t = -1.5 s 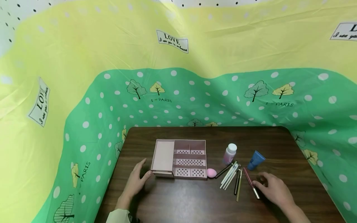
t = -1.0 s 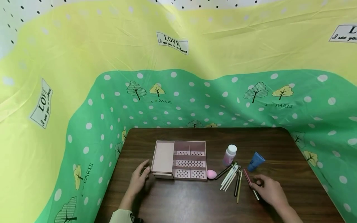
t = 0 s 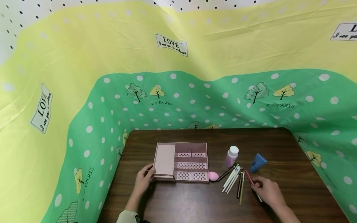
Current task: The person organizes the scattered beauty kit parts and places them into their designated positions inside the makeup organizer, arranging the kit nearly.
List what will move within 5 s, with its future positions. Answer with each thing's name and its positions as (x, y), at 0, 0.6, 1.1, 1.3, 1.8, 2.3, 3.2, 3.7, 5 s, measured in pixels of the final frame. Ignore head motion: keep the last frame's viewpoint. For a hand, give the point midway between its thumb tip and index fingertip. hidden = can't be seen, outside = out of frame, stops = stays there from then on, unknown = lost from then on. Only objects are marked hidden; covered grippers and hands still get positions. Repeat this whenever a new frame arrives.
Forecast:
red makeup brushes with silver ferrules: (254, 186) (256, 184) (254, 182) (253, 182) (248, 179) (239, 178) (222, 172) (213, 169) (198, 164)
right hand: (259, 185) (261, 183) (261, 183) (259, 183) (253, 182) (245, 180) (228, 173) (219, 171) (202, 165)

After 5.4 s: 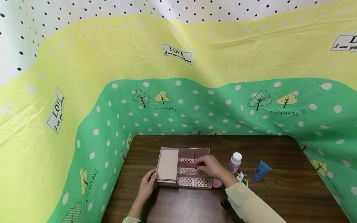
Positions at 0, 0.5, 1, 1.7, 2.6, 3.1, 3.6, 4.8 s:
right hand: (201, 168) (201, 170) (201, 172) (199, 170) (199, 168) (202, 169) (210, 170) (223, 177)

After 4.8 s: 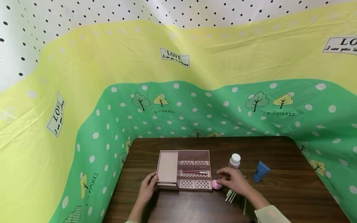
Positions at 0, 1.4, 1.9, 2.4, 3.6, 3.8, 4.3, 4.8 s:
gold makeup brush: (245, 201) (245, 201) (245, 201) (245, 201) (241, 187) (243, 185) (247, 188) (247, 188)
right hand: (222, 178) (240, 187) (247, 191) (252, 191) (253, 190) (255, 189) stops

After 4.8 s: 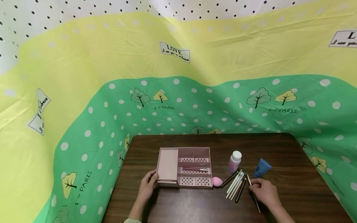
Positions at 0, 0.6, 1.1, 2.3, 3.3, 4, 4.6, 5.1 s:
gold makeup brush: (253, 194) (253, 193) (252, 189) (235, 178) (217, 171) (207, 166) (196, 165) (188, 163)
right hand: (257, 185) (258, 184) (257, 181) (241, 172) (223, 165) (213, 162) (202, 159) (193, 159)

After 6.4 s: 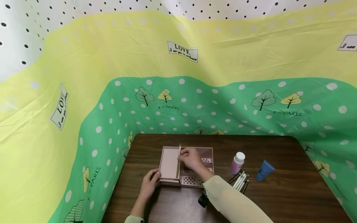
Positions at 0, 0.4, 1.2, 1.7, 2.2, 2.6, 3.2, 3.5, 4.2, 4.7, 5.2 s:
right hand: (184, 157) (184, 159) (187, 158) (191, 159) (193, 162) (198, 163) (206, 165) (210, 166) (219, 169) (224, 174) (232, 178)

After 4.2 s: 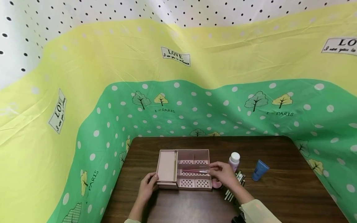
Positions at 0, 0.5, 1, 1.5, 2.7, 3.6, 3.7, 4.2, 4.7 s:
black makeup pencil: (243, 184) (243, 184) (243, 184) (243, 184) (241, 189) (237, 188) (236, 188) (236, 185) (237, 184)
right hand: (214, 170) (220, 175) (227, 178) (236, 183) (249, 188) stops

